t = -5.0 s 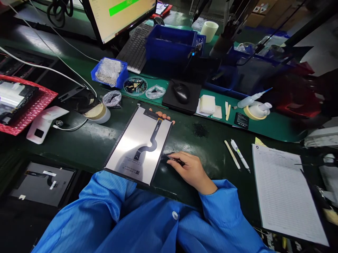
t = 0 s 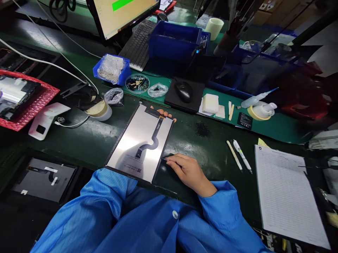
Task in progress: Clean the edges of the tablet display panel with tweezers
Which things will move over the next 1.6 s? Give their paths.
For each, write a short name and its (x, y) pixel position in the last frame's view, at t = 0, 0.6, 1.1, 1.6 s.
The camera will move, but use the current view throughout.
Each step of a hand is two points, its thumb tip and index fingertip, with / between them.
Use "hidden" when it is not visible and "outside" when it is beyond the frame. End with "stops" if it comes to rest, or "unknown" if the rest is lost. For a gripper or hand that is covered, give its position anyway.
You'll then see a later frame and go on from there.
silver-backed tablet display panel with flex cable: hidden (147, 147) (167, 140) hidden
right hand: (167, 163)/(163, 162) (161, 167)/(167, 172) (175, 157)/(179, 163) (175, 153)/(174, 150)

